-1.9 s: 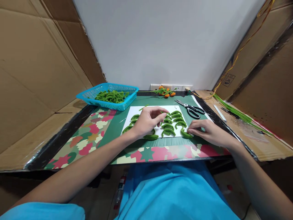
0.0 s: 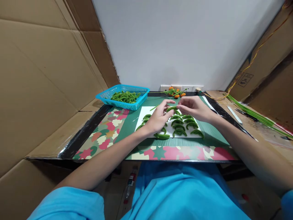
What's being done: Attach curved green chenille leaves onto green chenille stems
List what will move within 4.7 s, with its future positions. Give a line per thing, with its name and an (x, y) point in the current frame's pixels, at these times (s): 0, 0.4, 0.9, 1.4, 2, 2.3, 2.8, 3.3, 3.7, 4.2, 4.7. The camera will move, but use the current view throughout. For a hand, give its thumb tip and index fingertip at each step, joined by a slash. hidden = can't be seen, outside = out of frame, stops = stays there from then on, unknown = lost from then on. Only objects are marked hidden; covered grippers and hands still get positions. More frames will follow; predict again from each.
curved green chenille leaf: (172, 108) (178, 106) (177, 108) (177, 108) (177, 105) (176, 105) (178, 103) (180, 105) (182, 104) (176, 105) (176, 106)
left hand: (176, 111)/(176, 105) (180, 109)/(177, 114) (182, 113)/(174, 121) (182, 112)/(176, 120) (183, 112)/(171, 118) (183, 110)/(172, 117) (182, 112)/(174, 117) (180, 111)/(174, 119) (181, 112)/(176, 117) (180, 109)/(174, 118) (179, 112)/(175, 119)
right hand: (175, 107)/(181, 111) (181, 101)/(181, 102) (177, 105)/(179, 105) (176, 107)/(176, 103) (176, 107)/(174, 105) (176, 109)/(174, 103) (176, 109)/(174, 101) (178, 106)/(176, 103) (178, 106)/(178, 102) (177, 109)/(173, 102) (177, 108)/(174, 103)

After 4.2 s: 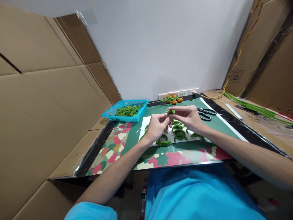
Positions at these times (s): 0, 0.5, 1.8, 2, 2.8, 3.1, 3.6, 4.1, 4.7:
left hand: (175, 116)/(173, 125) (175, 118)/(173, 125) (171, 121)/(172, 121) (169, 120)/(169, 121) (171, 119)/(171, 118) (172, 119)/(172, 117) (176, 120)/(173, 119) (168, 116)/(165, 116) (163, 113)/(163, 107)
right hand: (172, 116)/(168, 110) (173, 115)/(169, 111) (170, 117)/(166, 114) (170, 119)/(165, 112) (172, 119)/(168, 114) (171, 118)/(169, 115) (172, 117)/(170, 114) (176, 110)/(169, 114) (170, 118)/(169, 120)

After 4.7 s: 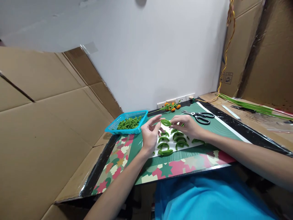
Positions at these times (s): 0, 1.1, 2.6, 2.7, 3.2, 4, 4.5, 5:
curved green chenille leaf: (166, 122) (164, 122) (166, 128) (166, 128) (164, 129) stops
short green chenille stem: hidden hidden hidden hidden (154, 126) (159, 113) (186, 101) (185, 111)
left hand: (162, 122)/(162, 116) (161, 122)/(162, 123) (166, 126)/(168, 125) (166, 125)/(167, 124) (152, 119)/(154, 119) (160, 119)/(160, 113) (161, 118)/(164, 116) (156, 131)/(156, 131)
right hand: (169, 126)/(169, 128) (177, 114)/(186, 122) (177, 118)/(174, 118) (177, 118)/(174, 117) (180, 115)/(176, 112) (177, 119)/(169, 112) (187, 104)/(179, 102) (186, 109)/(181, 109)

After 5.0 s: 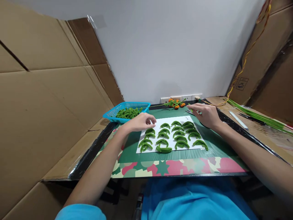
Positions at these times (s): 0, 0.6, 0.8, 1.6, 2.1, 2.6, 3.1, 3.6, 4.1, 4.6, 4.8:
left hand: (156, 126)/(156, 125) (153, 132)/(149, 132) (150, 144)/(149, 143) (150, 150)/(149, 148) (144, 140)/(143, 140) (146, 142)/(145, 143) (148, 135)/(148, 135) (150, 138)/(148, 137) (150, 130)/(151, 130) (151, 134)/(149, 133) (151, 132)/(150, 133)

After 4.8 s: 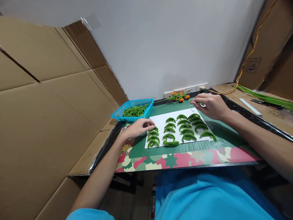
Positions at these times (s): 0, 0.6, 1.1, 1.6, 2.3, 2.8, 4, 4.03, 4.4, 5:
short green chenille stem: (198, 103) (198, 103) (199, 104) (198, 102) (196, 105) (193, 109) (183, 111) stops
left hand: (156, 126)/(155, 128) (156, 129)/(155, 128) (157, 126)/(155, 128) (162, 119)/(162, 119) (171, 120)/(171, 119) (171, 111)/(170, 113) (176, 118)/(175, 122) (176, 118)/(175, 122) (182, 123)/(182, 123) (182, 118)/(184, 120)
right hand: (193, 103)/(191, 104) (193, 103)/(191, 106) (193, 103)/(191, 106) (193, 101)/(190, 105) (192, 103)/(188, 108) (188, 110)/(190, 110) (182, 113)/(179, 113) (183, 112)/(179, 113) (183, 114)/(174, 111) (180, 113)/(174, 114)

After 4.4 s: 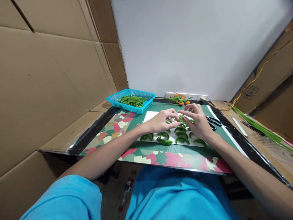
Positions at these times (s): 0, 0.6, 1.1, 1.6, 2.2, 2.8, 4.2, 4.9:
left hand: (182, 125)/(180, 125) (184, 119)/(184, 122) (184, 118)/(182, 122) (179, 115)/(175, 120) (179, 114)/(178, 119) (181, 115)/(179, 116) (182, 117)/(176, 117) (181, 115)/(176, 117)
right hand: (183, 116)/(175, 111) (182, 115)/(175, 114) (184, 114)/(179, 112) (182, 119)/(180, 114) (182, 122)/(180, 123) (185, 117)/(184, 119) (183, 119)/(185, 121) (183, 119)/(184, 121)

